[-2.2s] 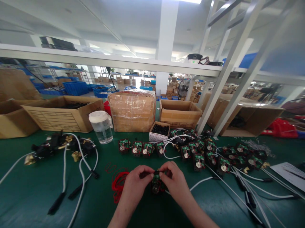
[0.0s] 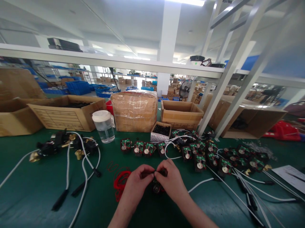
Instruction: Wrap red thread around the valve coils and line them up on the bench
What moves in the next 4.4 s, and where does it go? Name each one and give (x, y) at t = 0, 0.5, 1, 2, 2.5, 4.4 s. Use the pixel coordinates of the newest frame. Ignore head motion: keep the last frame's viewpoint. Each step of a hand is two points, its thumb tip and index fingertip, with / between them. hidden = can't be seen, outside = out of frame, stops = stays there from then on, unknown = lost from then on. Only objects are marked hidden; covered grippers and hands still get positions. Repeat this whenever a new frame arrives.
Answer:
left hand: (155, 175)/(155, 172) (156, 173)/(155, 173) (155, 173)/(154, 171) (153, 189)/(155, 173) (155, 193)/(155, 173) (154, 194)/(153, 175)
right hand: (158, 174)/(158, 174) (160, 172)/(160, 174) (164, 174)/(162, 173) (169, 192)/(162, 172) (169, 194)/(162, 172) (156, 132)/(158, 129)

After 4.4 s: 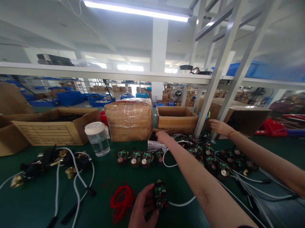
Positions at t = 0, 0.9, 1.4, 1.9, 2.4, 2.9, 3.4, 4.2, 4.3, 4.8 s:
black valve with green circuit board and white cable: (160, 194) (160, 196) (160, 196) (160, 196) (159, 196) (158, 196) (156, 200) (157, 196) stops
small black plastic part: hidden (175, 183) (176, 190) (176, 190) (164, 196) hidden hidden hidden hidden hidden
left hand: (155, 208)/(152, 187) (160, 197)/(157, 183) (159, 198)/(157, 185) (158, 198)/(157, 184) (158, 199)/(157, 184) (158, 199)/(158, 183) (159, 200)/(159, 184) (159, 202)/(160, 185) (158, 202)/(160, 184) (157, 198)/(159, 184)
right hand: (153, 139)/(155, 136) (177, 180)/(172, 180) (178, 191)/(174, 187) (179, 189)/(175, 186) (169, 201)/(165, 203) (169, 197)/(162, 202) (163, 196)/(160, 197) (168, 196)/(166, 201) (167, 196)/(166, 203) (169, 196)/(166, 198)

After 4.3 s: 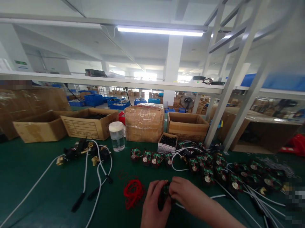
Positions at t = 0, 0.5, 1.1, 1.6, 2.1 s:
black valve with green circuit board and white cable: (165, 193) (166, 192) (167, 192) (168, 193) (177, 186)
left hand: (165, 198)/(168, 183) (165, 195)/(167, 182) (165, 194)/(166, 181) (168, 201)/(166, 182) (172, 192)/(172, 177)
right hand: (174, 194)/(173, 200) (176, 195)/(173, 196) (175, 193)/(173, 201) (188, 203)/(179, 190) (205, 215)/(199, 205)

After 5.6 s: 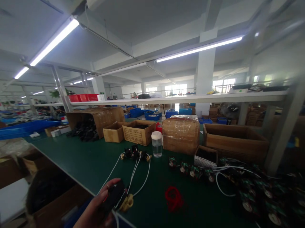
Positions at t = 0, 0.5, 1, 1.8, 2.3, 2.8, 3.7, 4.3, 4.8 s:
black valve with green circuit board and white cable: (116, 196) (157, 202) (199, 209) (221, 215) (220, 217) stops
bundle of red threads: (174, 198) (174, 198) (174, 198) (174, 198) (174, 198) (174, 198) (174, 198) (176, 192) (177, 192)

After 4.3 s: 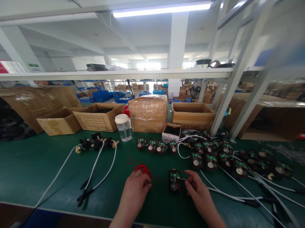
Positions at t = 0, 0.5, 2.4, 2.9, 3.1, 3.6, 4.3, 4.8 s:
single red thread: hidden hidden (134, 153) (159, 171) (159, 181) (171, 178) (177, 177) (177, 175)
left hand: (146, 184)/(150, 184) (146, 175)/(149, 179) (134, 143)/(132, 146) (148, 159)/(147, 164) (160, 166)/(158, 173) (170, 177)/(169, 176) (169, 174)/(175, 171) (168, 170)/(172, 173)
right hand: (186, 181)/(184, 173) (186, 182)/(183, 175) (143, 193)/(133, 188) (165, 167)/(160, 163) (174, 166)/(162, 169) (176, 182)/(174, 182) (183, 179)/(180, 181) (181, 173)/(178, 174)

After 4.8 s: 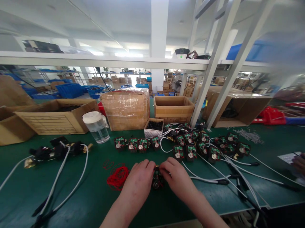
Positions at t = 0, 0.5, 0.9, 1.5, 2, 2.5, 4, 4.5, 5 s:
single red thread: (159, 173) (160, 174) (160, 178) (160, 179) (160, 180) stops
left hand: (149, 170)/(154, 171) (150, 168)/(153, 172) (148, 170)/(152, 173) (151, 170)/(153, 171) (150, 169)/(153, 170) (150, 175)/(153, 169) (154, 189)/(152, 170) (156, 186)/(152, 170) (155, 190)/(152, 170)
right hand: (163, 170)/(160, 171) (163, 170)/(160, 171) (164, 166)/(161, 168) (162, 168)/(160, 169) (162, 168)/(160, 169) (164, 171)/(160, 168) (165, 190)/(161, 166) (166, 189)/(161, 166) (168, 190)/(162, 167)

